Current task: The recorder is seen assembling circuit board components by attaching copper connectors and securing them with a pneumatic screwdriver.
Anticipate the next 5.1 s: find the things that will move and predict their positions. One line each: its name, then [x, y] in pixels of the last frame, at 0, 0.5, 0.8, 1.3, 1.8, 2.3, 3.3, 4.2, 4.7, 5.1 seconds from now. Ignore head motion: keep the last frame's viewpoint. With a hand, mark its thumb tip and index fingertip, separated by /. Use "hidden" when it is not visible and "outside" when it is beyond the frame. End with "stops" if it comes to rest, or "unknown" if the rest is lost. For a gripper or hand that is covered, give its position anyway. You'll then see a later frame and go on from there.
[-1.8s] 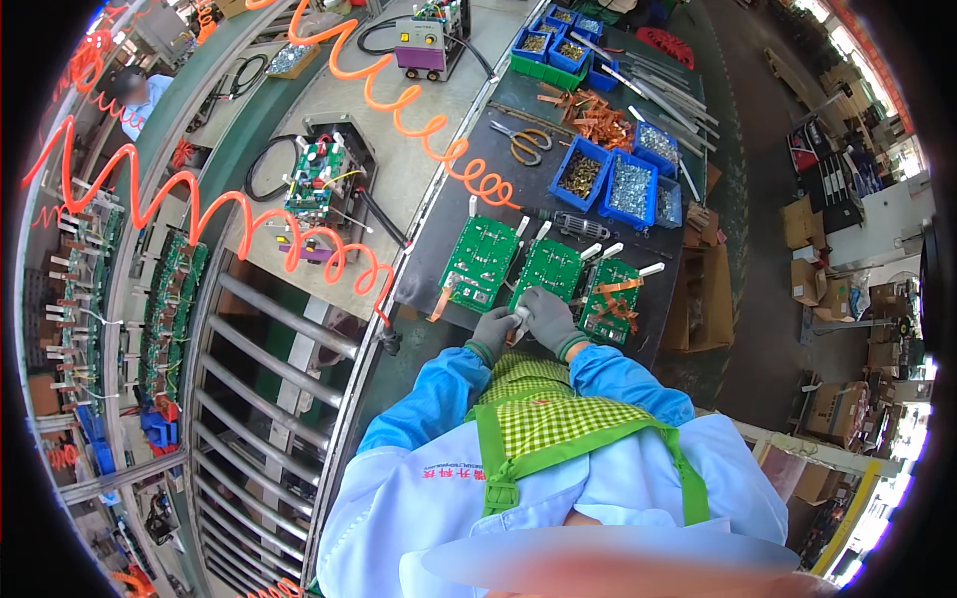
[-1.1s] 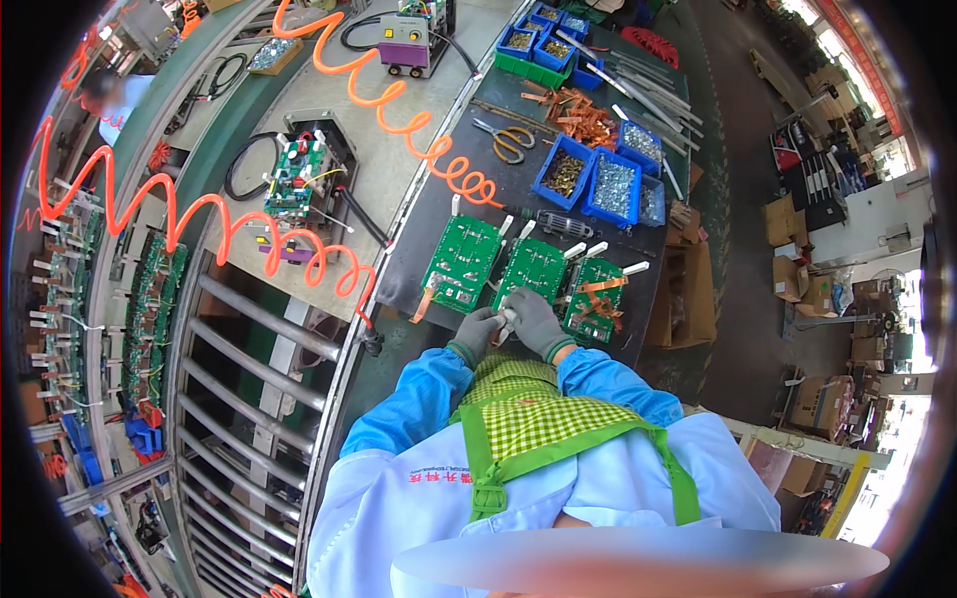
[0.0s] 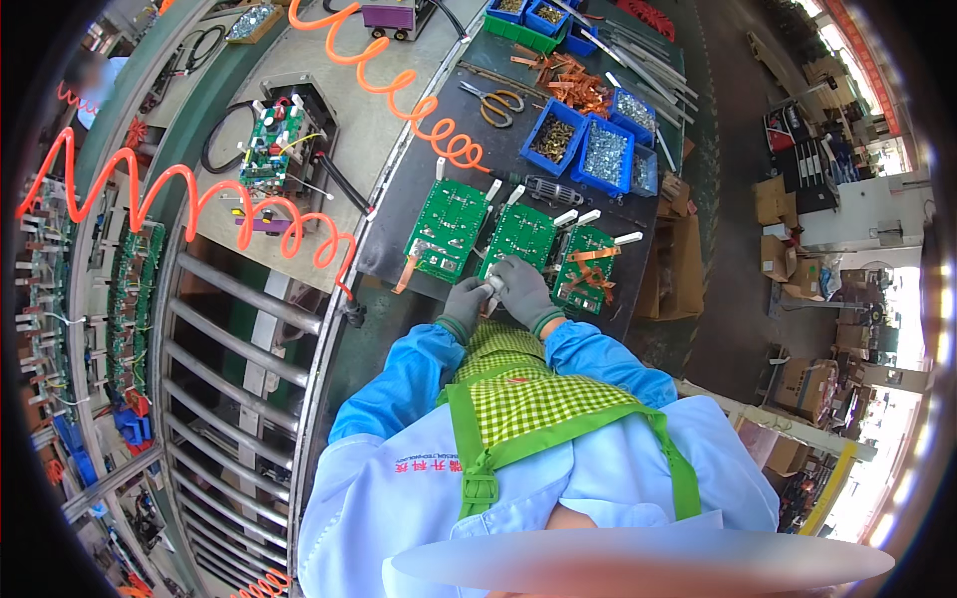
copper connector strip: [594, 254] [594, 254] [594, 254] [594, 254] [594, 254] [594, 254] [594, 254] [594, 239] [595, 231] [553, 237]
left hand: [489, 287]/[490, 288] [490, 290]/[492, 290] [490, 288]/[493, 287] [490, 286]/[493, 286] [490, 286]/[494, 284] [487, 287]/[493, 282] [492, 287]/[497, 284] [460, 294]/[467, 287] [435, 290]/[447, 277] [439, 282]/[449, 278]
right hand: [494, 280]/[497, 274] [495, 282]/[497, 275] [494, 285]/[500, 272] [494, 280]/[496, 273] [495, 280]/[499, 268] [494, 280]/[495, 273] [496, 281]/[495, 268] [554, 261]/[562, 242] [584, 260]/[584, 252] [562, 264]/[557, 252]

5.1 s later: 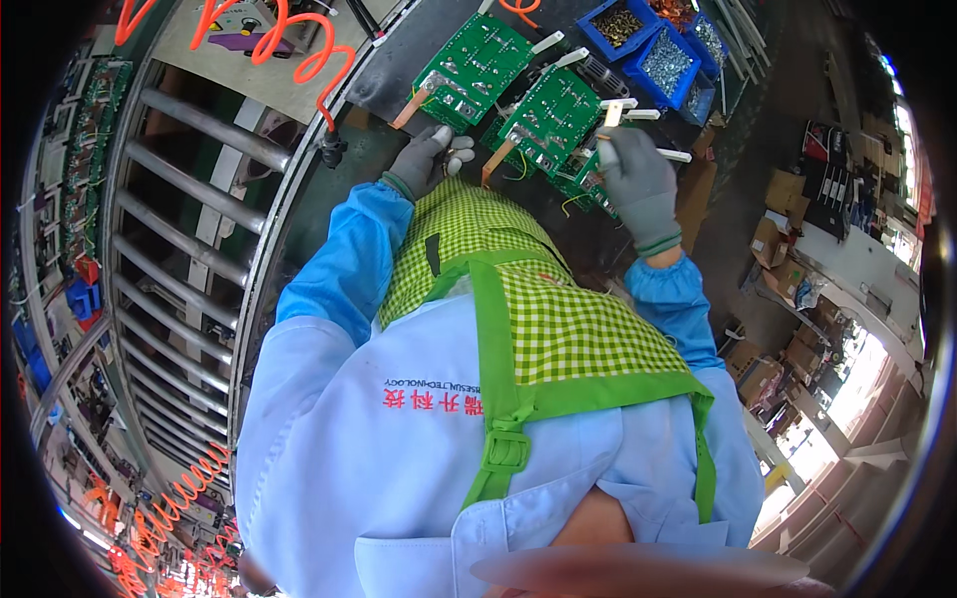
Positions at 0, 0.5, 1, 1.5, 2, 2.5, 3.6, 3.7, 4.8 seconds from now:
copper connector strip: [612, 118] [511, 133] [469, 127] [461, 131] [429, 146] [424, 157] [434, 147] [440, 144] [452, 143]
left hand: [444, 130]/[456, 128] [456, 115]/[464, 116] [457, 121]/[471, 121] [468, 119]/[471, 128] [434, 125]/[437, 129] [424, 131]/[425, 138] [437, 124]/[438, 125] [443, 123]/[445, 125] [469, 120]/[471, 124]
right hand: [608, 152]/[606, 137] [520, 169]/[520, 158] [483, 159]/[482, 146] [484, 160]/[482, 139] [715, 113]/[718, 107] [681, 100]/[680, 97] [681, 80]/[682, 74] [690, 69]/[690, 62] [476, 112]/[476, 107]

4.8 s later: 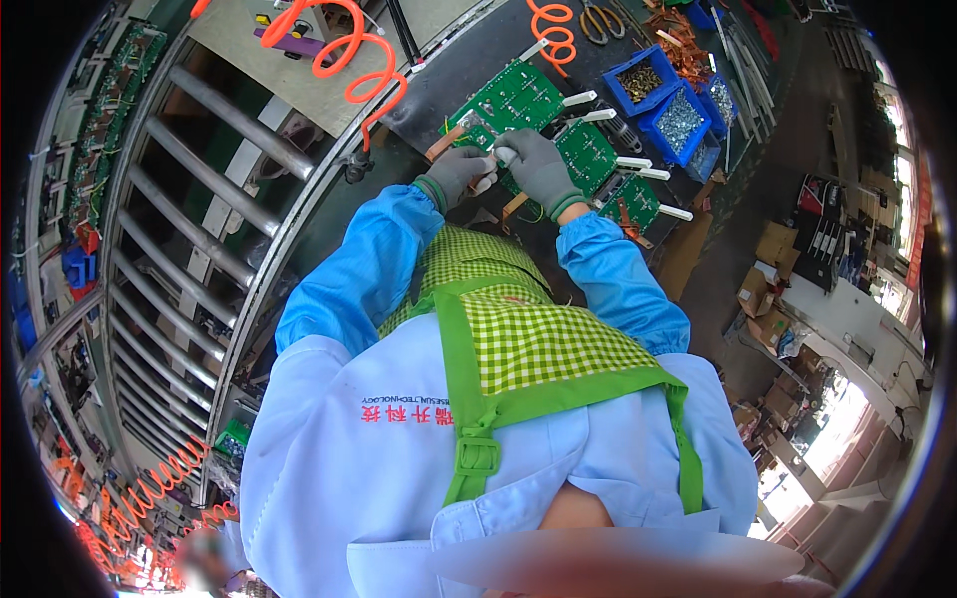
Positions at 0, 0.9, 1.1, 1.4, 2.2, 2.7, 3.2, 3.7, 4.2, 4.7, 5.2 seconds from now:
copper connector strip: hidden hidden hidden hidden [628, 236] [631, 229] [637, 221] [655, 243] [584, 232] [566, 218] [541, 225]
left hand: [493, 158]/[494, 162] [492, 161]/[498, 160] [492, 159]/[495, 161] [492, 162]/[497, 161] [513, 249]/[521, 241] [529, 238]/[533, 223] [534, 199]/[540, 201] [533, 200]/[539, 205] [542, 203]/[548, 205] [541, 205]/[550, 208] [550, 208]/[549, 215]
right hand: [502, 153]/[502, 147] [498, 151]/[510, 147] [498, 162]/[508, 151] [501, 165]/[508, 154] [645, 227]/[644, 214] [636, 213]/[636, 201] [647, 207]/[647, 200] [670, 231]/[671, 216] [594, 219]/[589, 214] [573, 237]/[576, 232] [546, 265]/[546, 239]

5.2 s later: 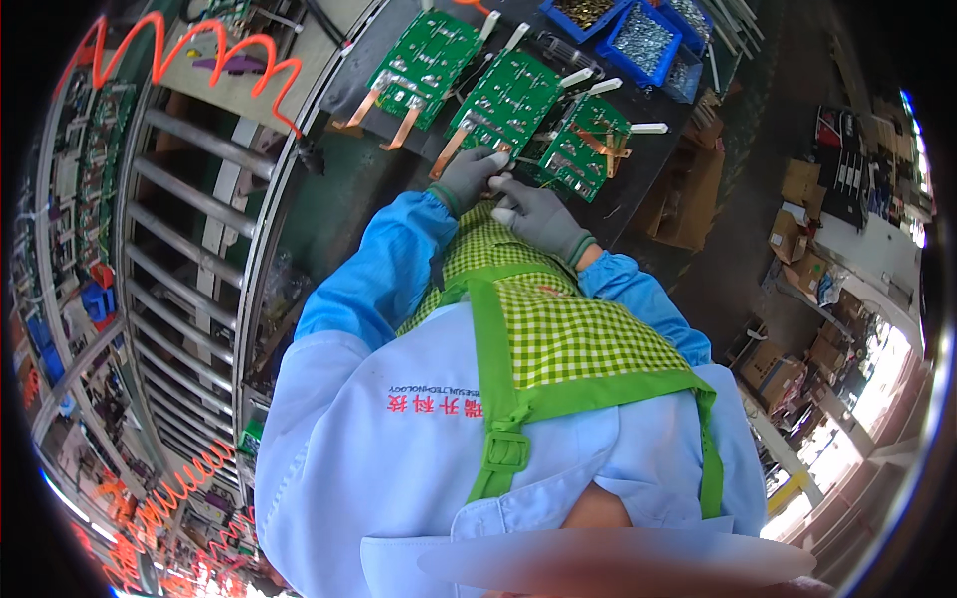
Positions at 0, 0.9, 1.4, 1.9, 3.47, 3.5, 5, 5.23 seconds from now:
copper connector strip: [495, 173] [464, 190] [467, 191] [465, 192] [472, 187] [475, 185] [487, 179] [488, 176]
left hand: [503, 154]/[508, 162] [476, 171]/[478, 173] [478, 170]/[480, 173] [475, 170]/[476, 175] [487, 165]/[488, 171] [488, 164]/[490, 169] [499, 158]/[504, 159] [502, 161]/[503, 162]
right hand: [500, 213]/[500, 186] [666, 78]/[664, 75] [662, 82]/[664, 75] [670, 78]/[674, 77] [653, 56]/[652, 50] [652, 57]/[652, 51] [500, 147]/[500, 141] [514, 135]/[514, 127]

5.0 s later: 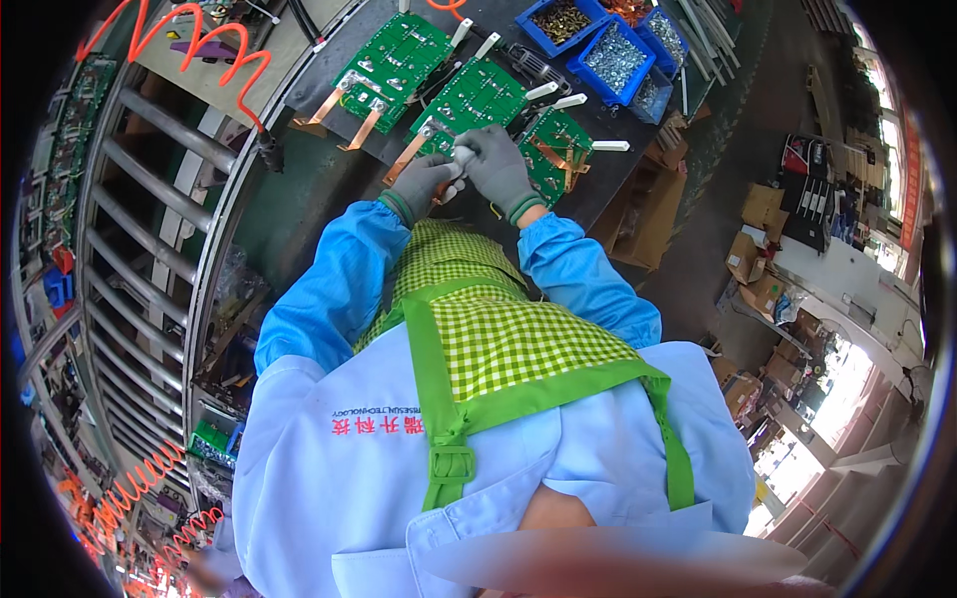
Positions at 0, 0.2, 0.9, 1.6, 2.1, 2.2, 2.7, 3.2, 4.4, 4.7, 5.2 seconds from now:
copper connector strip: [555, 157] [555, 157] [555, 157] [555, 157] [555, 157] [555, 157] [555, 157] [555, 157] [555, 157] [570, 175] [553, 192]
left hand: [458, 166]/[463, 168] [460, 169]/[462, 171] [460, 164]/[463, 168] [461, 171]/[464, 168] [461, 168]/[467, 165] [460, 169]/[467, 167] [424, 192]/[437, 194] [479, 194]/[488, 199] [487, 180]/[492, 182] [494, 180]/[504, 177] [494, 184]/[503, 189]
right hand: [460, 155]/[460, 149] [476, 144]/[476, 136] [468, 161]/[468, 153] [461, 159]/[469, 149] [460, 161]/[475, 149] [466, 160]/[476, 148] [550, 164]/[561, 154] [571, 155]/[575, 140] [626, 51]/[628, 38] [570, 145]/[571, 137] [568, 157]/[572, 145]

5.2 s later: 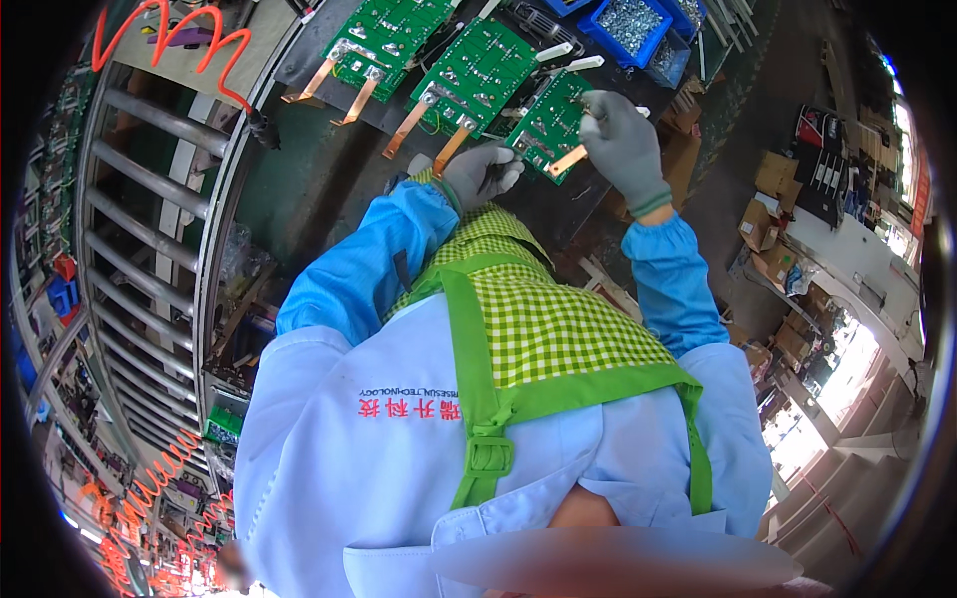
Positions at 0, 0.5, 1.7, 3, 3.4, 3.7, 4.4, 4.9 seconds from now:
copper connector strip: [570, 160] [536, 162] [489, 164] [454, 180] stops
left hand: [504, 149]/[514, 154] [510, 142]/[519, 152] [496, 148]/[496, 150] [469, 155]/[469, 157] stops
right hand: [586, 123]/[590, 109] [557, 168]/[568, 171] [685, 104]/[690, 100] [642, 97]/[644, 96] [644, 66]/[639, 57] [641, 64]/[638, 54] [658, 61]/[657, 54] [658, 45]/[658, 39]

